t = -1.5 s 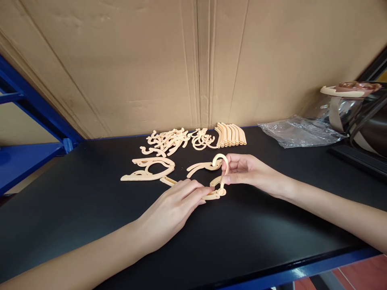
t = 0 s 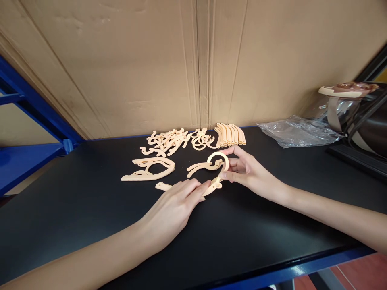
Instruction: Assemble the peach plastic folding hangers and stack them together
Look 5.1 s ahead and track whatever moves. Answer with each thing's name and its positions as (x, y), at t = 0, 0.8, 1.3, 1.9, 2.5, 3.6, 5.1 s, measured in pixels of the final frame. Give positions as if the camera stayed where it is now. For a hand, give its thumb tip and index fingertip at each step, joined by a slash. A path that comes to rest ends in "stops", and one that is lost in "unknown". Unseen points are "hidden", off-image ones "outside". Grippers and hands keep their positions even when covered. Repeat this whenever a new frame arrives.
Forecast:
peach plastic hanger hook: (224, 164) (223, 169) (209, 162) (212, 162) (214, 167) (213, 171) (209, 172)
peach curved hanger arm: (184, 191) (180, 192) (169, 191) (172, 191) (172, 192) (170, 199) (176, 208)
peach curved hanger arm: hidden hidden (227, 179) (224, 182) (222, 191) (232, 196) (229, 188)
left hand: (198, 195)/(213, 187) (201, 196)/(212, 188) (189, 188)/(197, 181) (195, 189)/(199, 184) (199, 188)/(200, 191) (206, 191)/(205, 197) (207, 191)/(213, 193)
right hand: (220, 175)/(221, 159) (217, 186)/(218, 171) (225, 182)/(221, 181) (228, 183)/(217, 187) (217, 194)/(213, 191) (213, 206)/(214, 201) (215, 194)/(215, 188)

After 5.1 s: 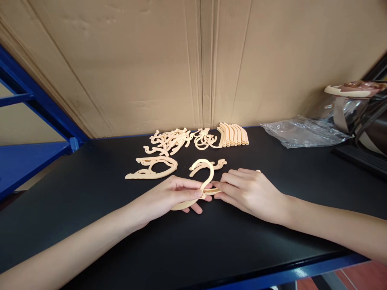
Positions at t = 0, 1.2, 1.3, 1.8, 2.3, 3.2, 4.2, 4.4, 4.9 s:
peach plastic hanger hook: (211, 172) (214, 176) (214, 175) (212, 173) (215, 172) (217, 172) (228, 181) (234, 178) (239, 170)
peach curved hanger arm: (179, 206) (182, 210) (182, 209) (180, 206) (180, 206) (172, 198) (229, 196) (236, 189) (238, 181)
peach curved hanger arm: (231, 187) (233, 190) (233, 191) (235, 196) (233, 198) (228, 175) (220, 172) (224, 171) (231, 165)
left hand: (209, 190)/(216, 192) (211, 198)/(212, 199) (211, 197)/(211, 198) (211, 195)/(210, 197) (209, 192)/(210, 196) (208, 200)/(209, 196) (201, 190)/(205, 188) (198, 188)/(202, 177) (198, 188)/(203, 175)
right hand: (217, 193)/(218, 187) (218, 196)/(221, 193) (218, 198)/(221, 195) (217, 205)/(213, 195) (216, 208)/(217, 200) (223, 190)/(218, 180) (240, 173)/(236, 183) (249, 170)/(241, 180) (248, 163)/(243, 168)

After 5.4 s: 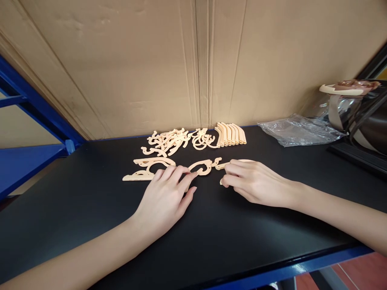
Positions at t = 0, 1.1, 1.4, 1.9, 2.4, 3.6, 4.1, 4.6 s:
peach plastic hanger hook: hidden (243, 159) (233, 161) (227, 159) (224, 160) (223, 162) (222, 164) (220, 168)
peach curved hanger arm: (225, 182) (237, 177) (228, 182) (223, 188) (218, 193) (216, 195) stops
peach curved hanger arm: (233, 164) (241, 154) (234, 157) (230, 153) (227, 154) (224, 155) (224, 158) (224, 163)
peach hooked hanger clip: (200, 172) (201, 184) (195, 184) (198, 191) (200, 195) (199, 198) stops
peach hooked hanger clip: (206, 164) (205, 179) (203, 177) stops
left hand: (191, 185)/(195, 177) (187, 187)/(203, 179) (196, 188)/(197, 180) (196, 195)/(191, 203) (195, 202)/(192, 209) (207, 201)/(196, 206) (204, 201)/(195, 206) (205, 200)/(194, 209)
right hand: (232, 181)/(229, 188) (236, 177)/(242, 180) (232, 183)/(236, 186) (223, 192)/(228, 192) (221, 198)/(225, 198) (219, 198)/(226, 201) (218, 200)/(224, 202) (218, 202)/(224, 202)

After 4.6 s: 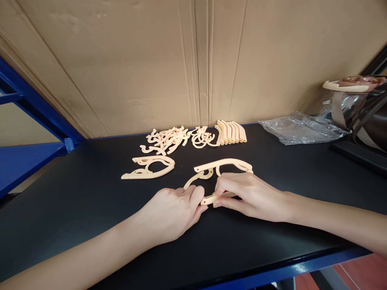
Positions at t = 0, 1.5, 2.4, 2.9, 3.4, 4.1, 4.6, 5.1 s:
peach plastic hanger hook: (219, 168) (240, 149) (243, 155) (226, 150) (221, 156) (221, 158) (208, 174) (213, 187)
peach curved hanger arm: (215, 197) (217, 187) (214, 191) (212, 190) (211, 189) (210, 187) (204, 193) (201, 206)
peach curved hanger arm: (223, 162) (238, 143) (278, 183) (255, 171) (248, 172) (249, 175) (248, 178) (235, 204)
peach hooked hanger clip: (198, 201) (183, 159) (195, 162) (206, 172) (196, 186) (195, 182) (198, 182) (196, 177)
peach hooked hanger clip: (200, 175) (200, 175) (200, 175) (200, 175) (200, 175) (198, 160) (198, 158) (202, 156)
left hand: (203, 200)/(193, 209) (183, 182)/(202, 176) (199, 193)/(195, 188) (195, 193)/(204, 187) (194, 193)/(205, 189) (196, 196)/(203, 175) (190, 187)/(197, 183) (197, 192)/(199, 193)
right hand: (216, 202)/(223, 202) (219, 193)/(228, 188) (221, 203)/(222, 187) (219, 195)/(223, 176) (219, 190)/(225, 175) (223, 188)/(224, 182) (222, 210)/(219, 207) (217, 181)/(207, 161)

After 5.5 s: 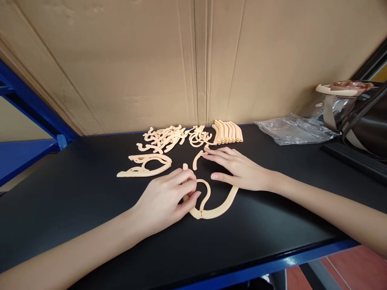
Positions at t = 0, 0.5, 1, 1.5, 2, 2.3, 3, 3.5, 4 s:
peach plastic hanger hook: (207, 187) (197, 203) hidden hidden hidden hidden hidden hidden hidden
peach curved hanger arm: (192, 209) (190, 181) (186, 174) (180, 171) stops
peach curved hanger arm: (226, 205) (202, 215) (197, 210) (196, 194) (193, 190) (193, 189) (195, 190) stops
peach hooked hanger clip: (201, 154) (222, 156) (225, 163) (223, 170) (217, 177) (217, 180) (218, 183) (218, 185) (217, 187)
left hand: (197, 190)/(192, 197) (187, 186)/(197, 195) (204, 212)/(209, 197) (197, 197)/(190, 203) (198, 194)/(197, 193) (198, 191)/(198, 189) (200, 193)/(206, 190) (201, 193)/(205, 193) (201, 195)/(203, 197)
right hand: (212, 178)/(202, 157) (220, 163)/(221, 161) (224, 165)/(216, 164) (224, 165)/(218, 171) (215, 182)/(210, 184) (214, 183)/(217, 190) (213, 188)/(222, 190) stops

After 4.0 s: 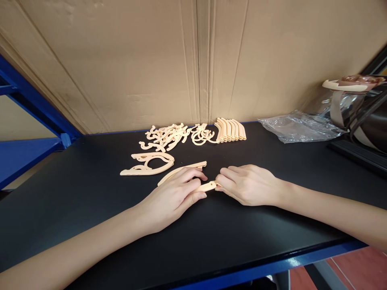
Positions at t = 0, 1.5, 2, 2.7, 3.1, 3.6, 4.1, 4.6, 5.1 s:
peach plastic hanger hook: hidden hidden hidden (195, 175) (196, 175) (197, 175) (205, 177) (214, 172) (216, 171)
peach curved hanger arm: (181, 168) (184, 169) (189, 163) (183, 163) (182, 163) (183, 165) (189, 187) (204, 190) (206, 192)
peach curved hanger arm: (200, 188) (201, 192) (199, 193) (207, 195) (205, 207) (216, 205) (221, 185) (228, 173) (229, 168)
peach hooked hanger clip: hidden hidden hidden (191, 161) (190, 161) (187, 163) (191, 170) (196, 178) (196, 182)
peach hooked hanger clip: (221, 185) hidden hidden (211, 172) (213, 188) (218, 189) (221, 171) (217, 160) (217, 159)
left hand: (204, 193)/(206, 196) (204, 194)/(203, 202) (204, 193)/(200, 190) (192, 180)/(197, 167) (193, 178)/(199, 170) (185, 176)/(197, 168) (183, 179)/(199, 171) (195, 188)/(202, 173) (200, 191)/(204, 174)
right hand: (218, 187)/(226, 186) (217, 201)/(228, 187) (220, 197)/(228, 190) (228, 175)/(221, 181) (224, 202)/(224, 198) (238, 200)/(222, 195) (231, 174)/(218, 176) (225, 170)/(224, 171) (228, 167)/(227, 165)

